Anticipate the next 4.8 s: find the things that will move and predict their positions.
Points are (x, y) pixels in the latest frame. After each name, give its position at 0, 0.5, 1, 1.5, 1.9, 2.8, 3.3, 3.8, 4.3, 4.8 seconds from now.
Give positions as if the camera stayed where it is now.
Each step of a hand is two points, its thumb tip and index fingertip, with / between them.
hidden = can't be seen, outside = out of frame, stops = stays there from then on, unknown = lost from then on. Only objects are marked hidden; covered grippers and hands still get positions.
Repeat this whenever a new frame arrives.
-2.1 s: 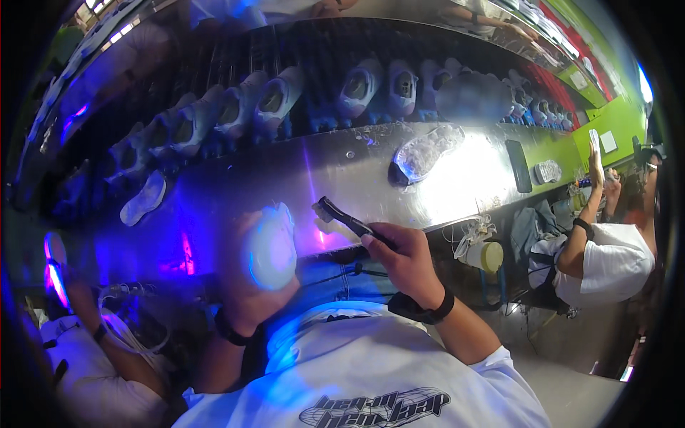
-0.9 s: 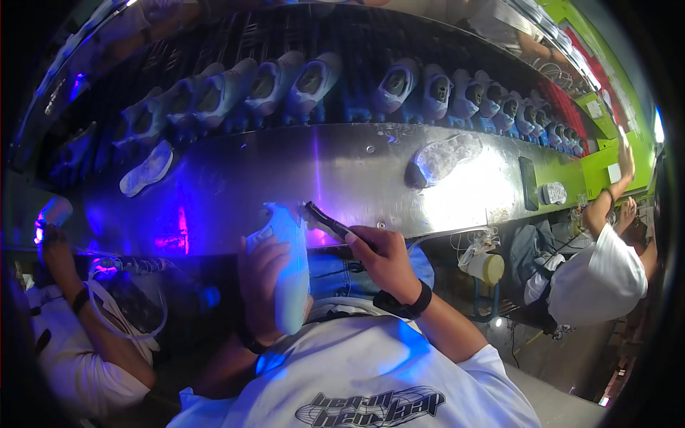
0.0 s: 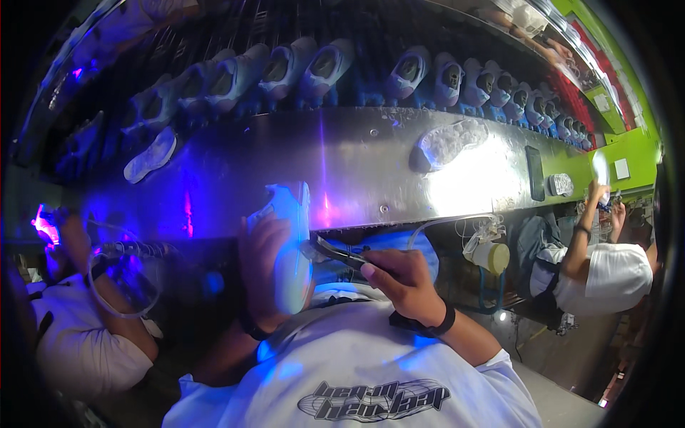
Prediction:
black-handled glue brush: (342, 256) (359, 266) (373, 223) (334, 195) (335, 206) (349, 207) (349, 249) (360, 243) (358, 212) (357, 193)
white sneaker upper on a last: (288, 246) (299, 230) (318, 202) (283, 175) (274, 158) (296, 228) (283, 211) (278, 202) (279, 201) (268, 197)
left hand: (306, 266)/(289, 230) (318, 247)/(310, 200) (312, 223)/(315, 171) (295, 203)/(297, 163) (277, 201)/(268, 144) (287, 264)/(266, 187) (260, 228)/(256, 188) (248, 199)/(249, 179) (242, 200)/(266, 187) (248, 219)/(278, 224)
right hand: (363, 268)/(361, 263) (377, 281)/(373, 263) (404, 238)/(401, 219) (352, 210)/(346, 195) (347, 219)/(347, 208) (371, 230)/(371, 219) (378, 264)/(373, 247) (395, 262)/(394, 244) (404, 230)/(402, 209) (397, 206)/(388, 181)

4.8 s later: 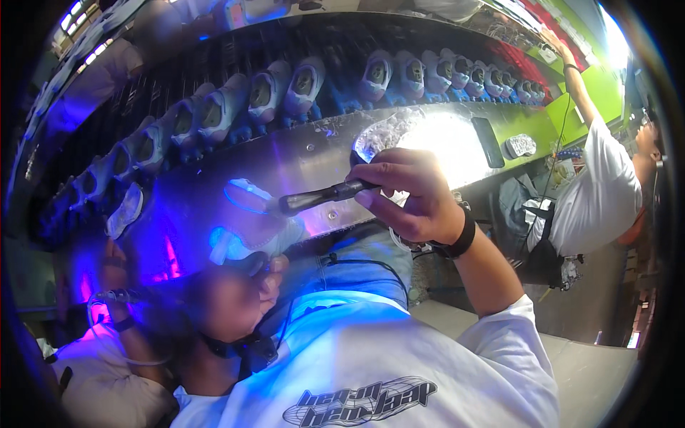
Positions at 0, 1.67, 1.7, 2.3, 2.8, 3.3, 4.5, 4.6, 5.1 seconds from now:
black-handled glue brush: (330, 194) (425, 186) (424, 185) (428, 196) (436, 211) (359, 214) (277, 259) (272, 249) (290, 291)
white sneaker upper on a last: (255, 219) (351, 71) (351, 70) (343, 72) stops
white sneaker upper on a last: (304, 86) (304, 86) (304, 86) (304, 86) (274, 97) (215, 184) (237, 288) (237, 289) (241, 283)
left hand: (240, 239)/(268, 238) (361, 74)/(342, 52) (361, 70)/(345, 47) (306, 76)/(298, 60) (265, 91)/(266, 88) (248, 215)/(201, 168) (249, 292)/(228, 274) (250, 293)/(228, 275) (265, 286)/(227, 259)
right hand: (368, 198)/(355, 177) (429, 213)/(426, 200) (426, 212)/(424, 200) (428, 215)/(428, 200) (438, 238)/(433, 223) (372, 235)/(375, 223) (295, 265)/(295, 262) (293, 261)/(294, 258) (315, 301)/(311, 291)

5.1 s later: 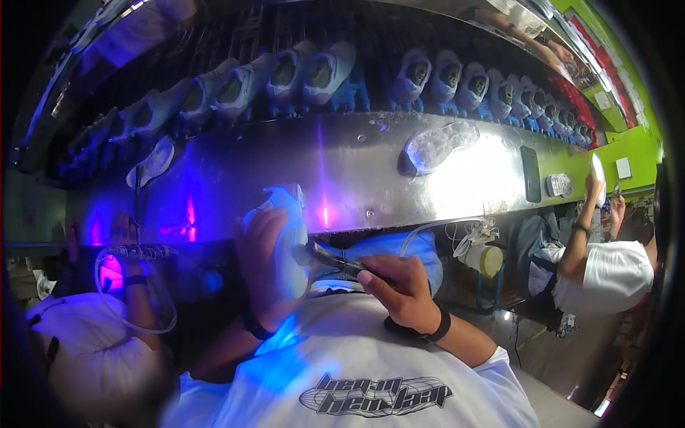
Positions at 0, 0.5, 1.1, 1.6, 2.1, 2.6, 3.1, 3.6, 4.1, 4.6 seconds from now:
black-handled glue brush: (338, 262) (381, 236) (344, 193) (330, 200) (356, 200) (369, 239) (391, 261) (414, 221) (424, 205) (425, 214)
white sneaker upper on a last: (287, 244) (323, 216) (293, 176) (278, 160) (297, 215) (310, 233) (302, 214) (323, 210) (326, 210) (344, 215)
left hand: (310, 253)/(286, 217) (321, 228)/(314, 180) (308, 204)/(299, 159) (289, 198)/(282, 159) (300, 244)/(270, 174) (310, 263)/(298, 197) (291, 219)/(287, 180) (290, 195)/(301, 190) (291, 218)/(329, 227) (318, 237)/(344, 252)
right hand: (360, 276)/(356, 267) (405, 257)/(405, 239) (363, 207)/(358, 193) (347, 215)/(345, 203) (374, 223)/(372, 209) (394, 257)/(389, 241) (421, 274)/(416, 256) (452, 241)/(451, 221) (463, 222)/(460, 195) (448, 225)/(443, 205)

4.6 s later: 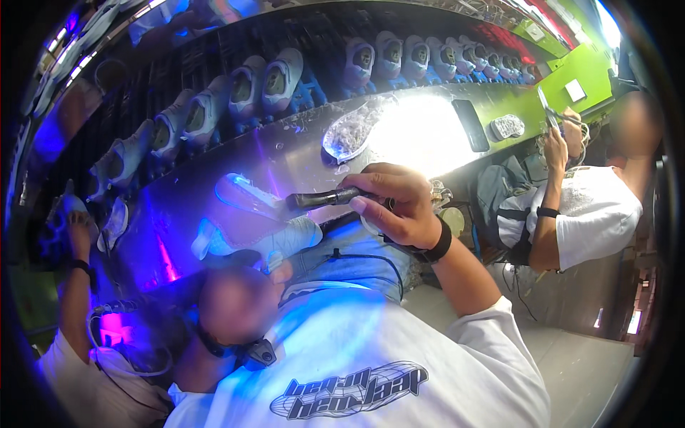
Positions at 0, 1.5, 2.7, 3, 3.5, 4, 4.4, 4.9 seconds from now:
black-handled glue brush: (330, 198) (358, 148) (424, 167) (414, 174) (423, 170) (424, 186) (418, 194) (388, 193)
white sneaker upper on a last: (255, 219) (268, 229) (342, 62) (335, 63) (304, 69) stops
white sneaker upper on a last: (279, 81) (279, 81) (279, 81) (279, 81) (279, 81) (265, 78) (251, 93) (198, 216)
left hand: (243, 244)/(266, 253) (222, 231)/(248, 211) (352, 58)/(333, 41) (345, 66)/(334, 51) (268, 115)/(268, 111) (283, 81)/(267, 60) (251, 97)/(233, 75) (203, 241)/(183, 196)
right hand: (356, 203)/(347, 185) (380, 186)/(362, 171) (436, 192)/(423, 176) (426, 197)/(415, 183) (432, 196)/(422, 182) (434, 217)/(427, 195) (429, 229)/(423, 206) (401, 236)/(394, 209)

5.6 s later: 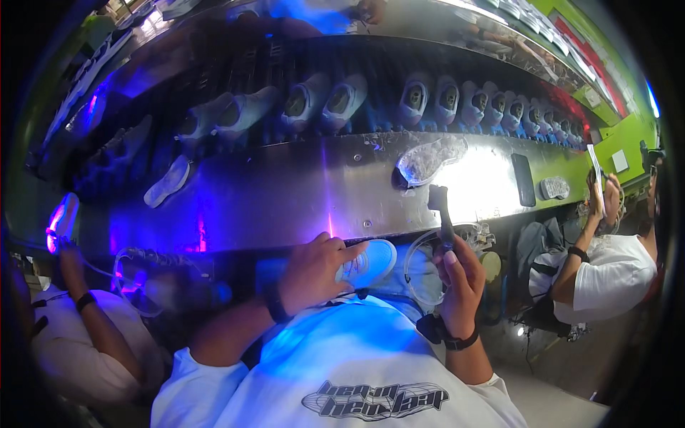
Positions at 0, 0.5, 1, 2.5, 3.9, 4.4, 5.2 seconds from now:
black-handled glue brush: (443, 217) (412, 206) (351, 187) (375, 202) (315, 214) (311, 239) (346, 214)
white sneaker upper on a last: (359, 264) (263, 207) (296, 212) (262, 168) (271, 232) (270, 228) (302, 201)
left hand: (346, 285)/(361, 241) (239, 211)/(253, 189) (280, 246)/(290, 197) (286, 199)/(260, 158) (286, 250)/(275, 221) (283, 246)/(274, 214) (304, 220)/(298, 176)
right hand: (447, 256)/(445, 234) (416, 244)/(423, 221) (318, 260)/(352, 200) (383, 226)/(388, 214) (328, 224)/(331, 227) (327, 247)/(327, 249) (363, 229)/(362, 216)

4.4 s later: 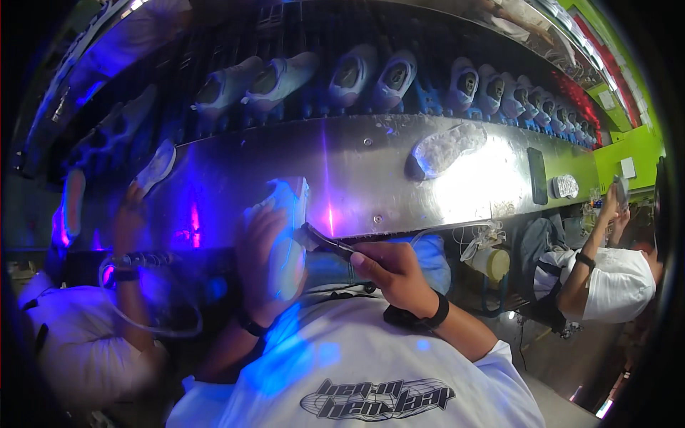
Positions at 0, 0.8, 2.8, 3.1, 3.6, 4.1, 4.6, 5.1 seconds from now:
black-handled glue brush: (332, 245) (382, 220) (345, 199) (342, 230) (357, 254) (363, 234) (375, 210) (376, 198)
white sneaker upper on a last: (285, 239) (329, 204) (293, 227) (286, 218) (278, 206) (286, 204) (301, 211) (297, 206)
left hand: (296, 253)/(286, 217) (322, 221)/(320, 168) (286, 242)/(280, 177) (273, 229)/(274, 183) (256, 202)/(257, 160) (261, 194)/(263, 158) (261, 203)/(283, 193) (266, 206)/(305, 223)
right hand: (353, 256)/(350, 256) (405, 240)/(403, 223) (367, 223)/(368, 213) (367, 248)/(366, 232) (387, 267)/(385, 251) (394, 250)/(393, 236) (415, 225)/(411, 206) (412, 211)/(406, 187)

